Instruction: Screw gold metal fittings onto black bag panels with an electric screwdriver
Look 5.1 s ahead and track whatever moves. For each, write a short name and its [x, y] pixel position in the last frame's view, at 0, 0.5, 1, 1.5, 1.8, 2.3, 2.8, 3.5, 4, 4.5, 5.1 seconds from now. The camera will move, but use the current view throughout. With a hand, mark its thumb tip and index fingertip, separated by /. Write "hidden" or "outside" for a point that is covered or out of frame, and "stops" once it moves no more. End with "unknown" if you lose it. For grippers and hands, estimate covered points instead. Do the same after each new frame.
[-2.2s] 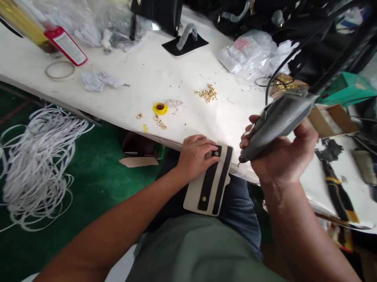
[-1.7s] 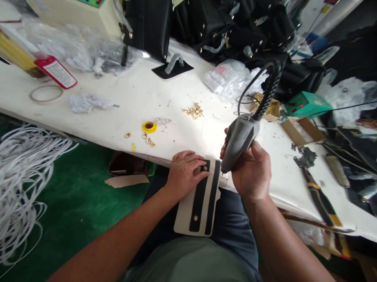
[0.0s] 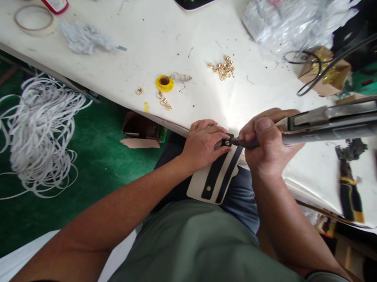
grey corded electric screwdriver: [321, 127] [317, 125] [313, 124] [309, 122] [321, 126] [321, 132] [273, 101] [251, 124] stops

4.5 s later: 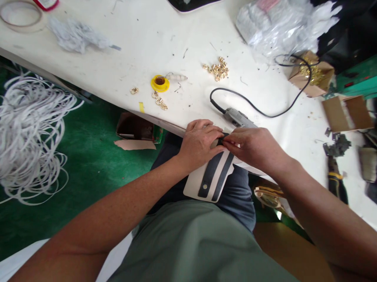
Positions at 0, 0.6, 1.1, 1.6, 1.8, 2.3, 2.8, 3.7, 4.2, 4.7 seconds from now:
grey corded electric screwdriver: [243, 121] [243, 121] [243, 121] [247, 120] [265, 114] [324, 124] [345, 134] [305, 121] [294, 127] [295, 121]
right hand: [227, 143]/[228, 147] [227, 141]/[229, 146] [245, 128]/[245, 122] [244, 127]/[245, 117] [261, 126]/[254, 121] [372, 110]/[281, 120] [372, 116]/[301, 125] [254, 114]/[254, 129] [250, 120]/[255, 133] [237, 121]/[242, 122]

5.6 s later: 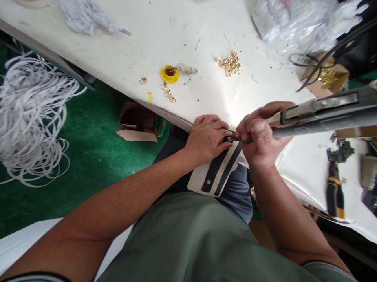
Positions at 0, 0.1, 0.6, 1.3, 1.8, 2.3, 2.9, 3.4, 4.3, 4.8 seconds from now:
grey corded electric screwdriver: [318, 116] [317, 117] [317, 121] [319, 128] [317, 131] [297, 96] [242, 111] [247, 114] stops
small hand tool with beige wrapped handle: [369, 172] [369, 172] [369, 172] [369, 172] [369, 172] [369, 172] [369, 172] [369, 167] [369, 156] [307, 136]
left hand: [233, 145]/[232, 137] [233, 146]/[232, 137] [234, 145]/[231, 137] [233, 145]/[232, 137] [234, 145]/[232, 136] [232, 143]/[231, 134] [226, 137]/[229, 132] [227, 138]/[226, 129] [228, 139]/[230, 132] [232, 146]/[231, 135]
right hand: [255, 122]/[260, 116] [253, 119]/[261, 115] [250, 121]/[262, 120] [263, 121]/[274, 129] [267, 120]/[276, 128] [291, 96]/[276, 97] [251, 121]/[260, 110] [336, 173]/[338, 170] outside/[363, 147] [305, 121]/[295, 127]

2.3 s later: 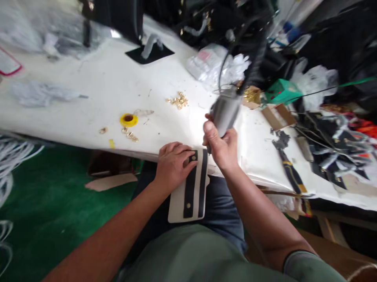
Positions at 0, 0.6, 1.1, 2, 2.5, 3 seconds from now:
grey corded electric screwdriver: [224, 116] [202, 131] [208, 132] stops
cream bag panel with black stripes: [190, 186] [191, 180] [192, 177] [191, 185] [192, 187] [190, 189]
small hand tool with beige wrapped handle: [305, 149] [305, 149] [301, 146] [292, 140] [228, 144] [203, 153]
right hand: [207, 123]/[207, 121] [209, 138]/[212, 128] [287, 158]/[288, 154] [300, 138]/[285, 134] [219, 137]/[223, 139] [196, 142]/[202, 148]

